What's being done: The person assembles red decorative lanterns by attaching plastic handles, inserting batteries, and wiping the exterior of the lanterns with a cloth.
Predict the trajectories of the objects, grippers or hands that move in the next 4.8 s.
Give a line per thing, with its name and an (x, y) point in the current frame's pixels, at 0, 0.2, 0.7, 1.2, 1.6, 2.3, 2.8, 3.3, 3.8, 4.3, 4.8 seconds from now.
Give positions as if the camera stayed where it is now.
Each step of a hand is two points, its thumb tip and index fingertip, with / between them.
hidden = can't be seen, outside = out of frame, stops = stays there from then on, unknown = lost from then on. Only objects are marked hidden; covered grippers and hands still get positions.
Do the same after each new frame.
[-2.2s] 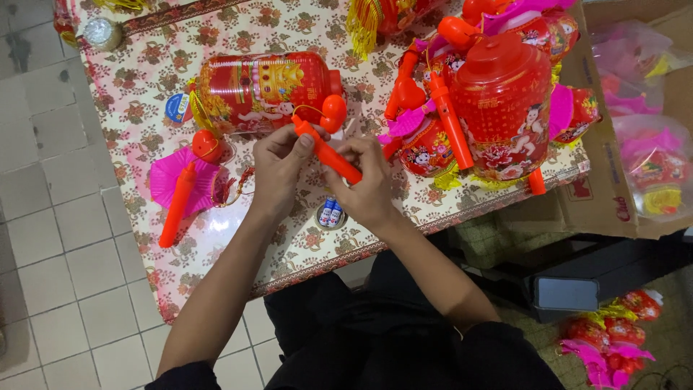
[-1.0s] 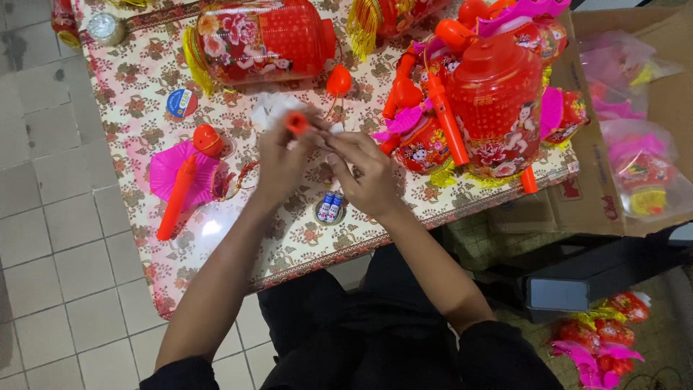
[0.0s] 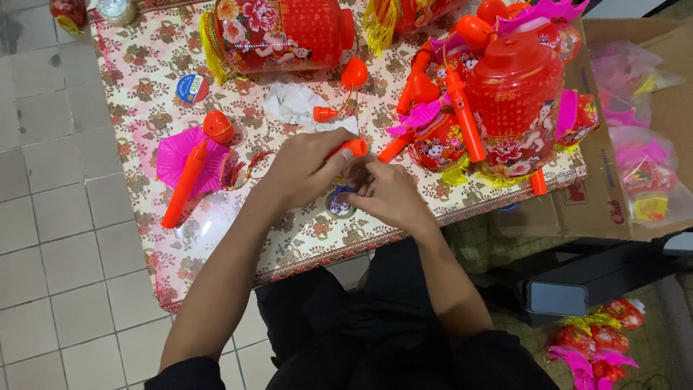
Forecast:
orange plastic handle tube: (341, 153) (342, 151) (339, 156) (334, 154) (340, 145) (317, 158) (327, 162) (321, 145) (267, 124) (292, 132) (282, 138)
orange handle cap on a cord: (324, 114) (324, 114) (324, 114) (324, 114) (324, 114) (324, 114) (324, 114) (324, 114) (324, 114) (322, 117) (315, 129)
blue and white battery: (346, 200) (356, 188) (378, 149) (378, 147) hidden hidden hidden hidden hidden hidden hidden
blue and white battery: (337, 200) (337, 200) (337, 200) (337, 200) (337, 200) (346, 174) (370, 159) (340, 143) hidden hidden hidden
left hand: (348, 152)/(357, 146) (349, 153)/(356, 144) (351, 156)/(361, 143) (348, 154)/(361, 141) (349, 143)/(364, 130) (317, 166)/(328, 162) (343, 164)/(351, 152) (331, 148)/(343, 146) (261, 104)/(284, 137) (307, 116)/(297, 146) (288, 134)/(283, 158)
right hand: (343, 196)/(352, 181) (352, 187)/(357, 170) (379, 149)/(381, 137) (385, 150)/(396, 150) (363, 146)/(362, 140) (343, 184)/(351, 172) (378, 163)/(390, 165) (341, 163)/(336, 144) (345, 100)/(334, 92) (330, 125)/(323, 107) (315, 133)/(317, 123)

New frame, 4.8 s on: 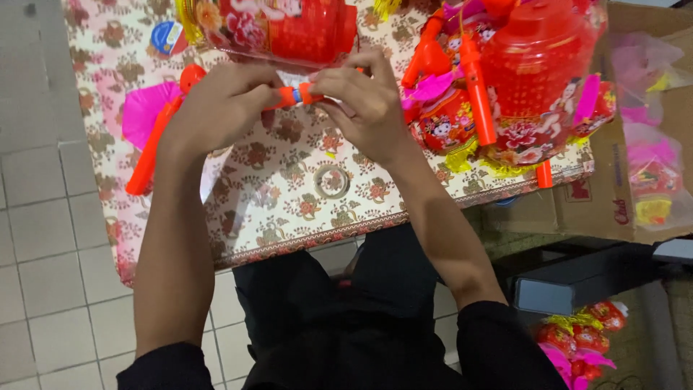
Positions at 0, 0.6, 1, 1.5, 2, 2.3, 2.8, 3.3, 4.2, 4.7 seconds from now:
orange plastic handle tube: (271, 100) (277, 113) (269, 108) (284, 85) (285, 86) (294, 77) (284, 79) (301, 88) (308, 88) (332, 105)
orange handle cap on a cord: (310, 93) (308, 104) (308, 105) (326, 86) (327, 87) (342, 81) (343, 77) (349, 81) (356, 84) (364, 83)
left hand: (278, 95)/(271, 124) (288, 99)/(272, 136) (291, 109)/(308, 97) (297, 98)/(292, 70) (305, 83)/(300, 78) (316, 85)/(299, 60) (314, 92)/(281, 69) (306, 83)/(301, 91) (320, 95)/(311, 75) (338, 114)/(353, 88)
right hand: (310, 99)/(313, 85) (311, 105)/(311, 99) (313, 106)/(311, 93) (327, 92)/(329, 72) (327, 96)/(330, 75) (345, 86)/(345, 73) (346, 87)/(350, 64) (357, 85)/(354, 65) (366, 82)/(360, 69) (373, 78)/(362, 62)

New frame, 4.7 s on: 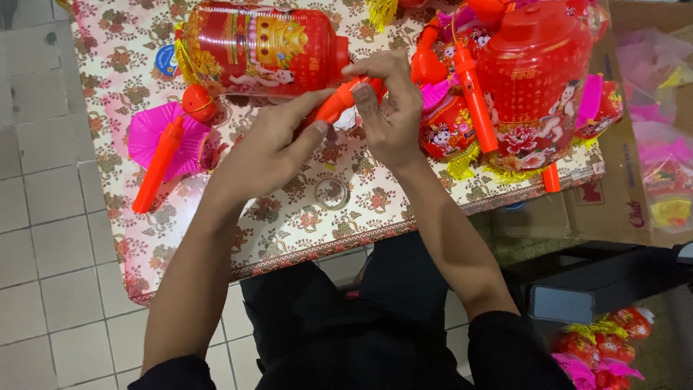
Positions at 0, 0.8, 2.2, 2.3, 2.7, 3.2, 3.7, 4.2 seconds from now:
red printed lantern with yellow tassel: (263, 51) (263, 58) (344, 103) (344, 103) (340, 105) (343, 103) (329, 82) (294, 37)
orange plastic handle tube: (323, 115) (277, 84) (232, 68) (239, 73) (238, 88) (247, 86) (230, 65) (232, 62)
orange handle cap on a cord: (352, 92) (307, 48) (231, 18) (240, 24) (235, 30) (250, 29) (250, 18) (265, 45)
left hand: (328, 123)/(344, 97) (275, 90)/(304, 81) (226, 72)/(250, 79) (230, 73)/(262, 87) (228, 72)/(263, 92) (234, 76)/(267, 95) (247, 61)/(244, 55) (248, 66)/(241, 43)
right hand: (360, 87)/(350, 71) (336, 109)/(355, 37) (429, 66)/(376, 44) (428, 67)/(376, 44) (431, 88)/(387, 62) (427, 62)/(380, 30) (414, 47)/(379, 8) (360, 44)/(371, 18)

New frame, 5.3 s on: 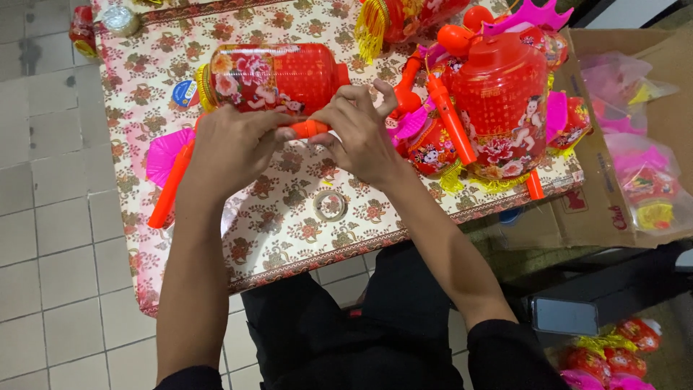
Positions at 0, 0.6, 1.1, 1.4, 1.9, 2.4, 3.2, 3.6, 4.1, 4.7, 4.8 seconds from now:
orange plastic handle tube: (287, 131) (281, 128) (285, 125) (284, 135) (288, 140) (285, 139) (284, 135) (280, 139) (298, 181) (322, 165) (308, 152)
orange handle cap on a cord: (317, 128) (320, 124) (321, 122) (321, 124) (312, 127) (313, 135) (311, 154) stops
blue and white battery: hidden hidden hidden hidden hidden hidden (295, 130) (304, 133) (327, 204) stops
left hand: (293, 131)/(289, 126) (297, 131)/(294, 95) (300, 128)/(292, 117) (314, 140)/(298, 122) (291, 123)/(295, 137) (307, 146)/(309, 142) (293, 136)/(293, 137) (293, 140)/(297, 139) (312, 187)/(316, 181) (343, 187)/(336, 169) (343, 174)/(343, 163)
right hand: (305, 137)/(313, 117) (311, 133)/(314, 112) (316, 125)/(318, 106) (320, 125)/(317, 109) (306, 138)/(304, 118) (305, 141)/(306, 123) (306, 142)/(304, 117) (314, 139)/(320, 129) (331, 199)/(337, 192) (343, 185)/(348, 164) (347, 178)/(351, 155)

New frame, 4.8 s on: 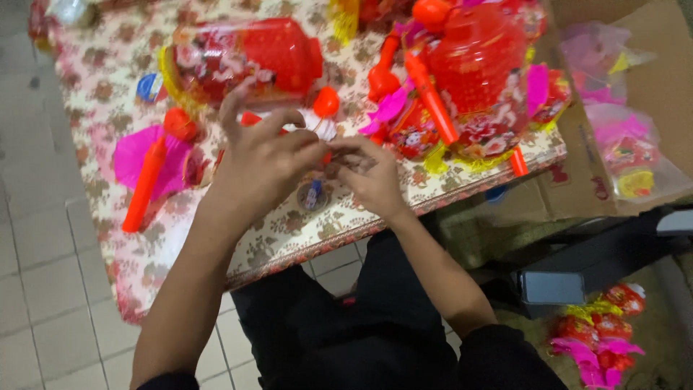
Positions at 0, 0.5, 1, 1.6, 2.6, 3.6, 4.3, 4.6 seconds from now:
orange plastic handle tube: (284, 139) (291, 131) (271, 173) (265, 146) (267, 153) (261, 140) (263, 145) (272, 150)
blue and white battery: hidden (346, 148) (318, 191) stops
left hand: (323, 159)/(321, 148) (312, 141)/(304, 121) (275, 175)/(262, 163) (281, 150)/(276, 132) (283, 155)/(278, 139) (275, 147)/(270, 131) (280, 149)/(267, 136) (273, 149)/(266, 162)
right hand: (327, 164)/(330, 139) (360, 142)/(356, 132) (322, 180)/(326, 176) (299, 149)/(295, 136) (294, 151)/(296, 137) (295, 145)/(300, 131) (304, 138)/(302, 127) (300, 147)/(301, 138)

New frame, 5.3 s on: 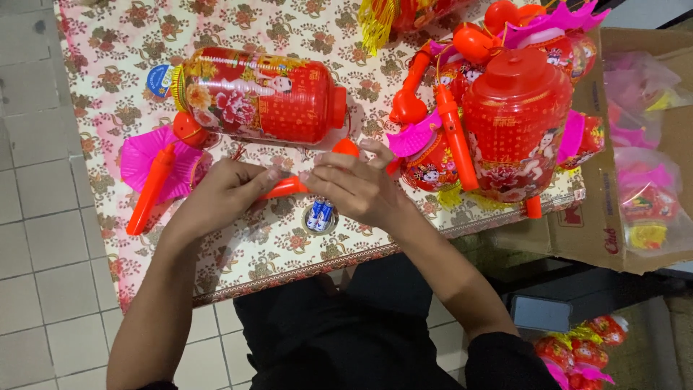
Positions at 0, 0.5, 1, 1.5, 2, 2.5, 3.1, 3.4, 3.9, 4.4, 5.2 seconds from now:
red printed lantern with yellow tassel: (260, 97) (260, 97) (260, 97) (260, 97) (260, 97) (260, 97) (260, 97) (260, 97) (260, 97) (233, 96) (230, 104)
orange plastic handle tube: (276, 188) (281, 181) (267, 181) (273, 192) (276, 176) (277, 173) (284, 174) (288, 170) (276, 156) (185, 138) (121, 171)
orange handle cap on a cord: (303, 183) (308, 178) (310, 180) (306, 189) (315, 176) (324, 178) (324, 176) (327, 166) (313, 153) (183, 119) (109, 158)
left hand: (279, 177)/(264, 210) (288, 179)/(281, 189) (290, 191)/(284, 172) (279, 182)/(270, 215) (297, 191)/(284, 161) (290, 183)/(279, 165) (284, 170)/(270, 169) (291, 178)/(292, 158) (276, 161)/(271, 144) (183, 154)/(202, 98) (229, 183)/(144, 85)
right hand: (307, 187)/(305, 179) (313, 184)/(313, 176) (310, 189)/(309, 173) (306, 190)/(307, 192) (311, 188)/(313, 169) (318, 186)/(323, 172) (314, 181)/(331, 172) (313, 175)/(325, 156) (322, 155)/(319, 139) (279, 196)/(282, 98) (242, 173)/(285, 54)

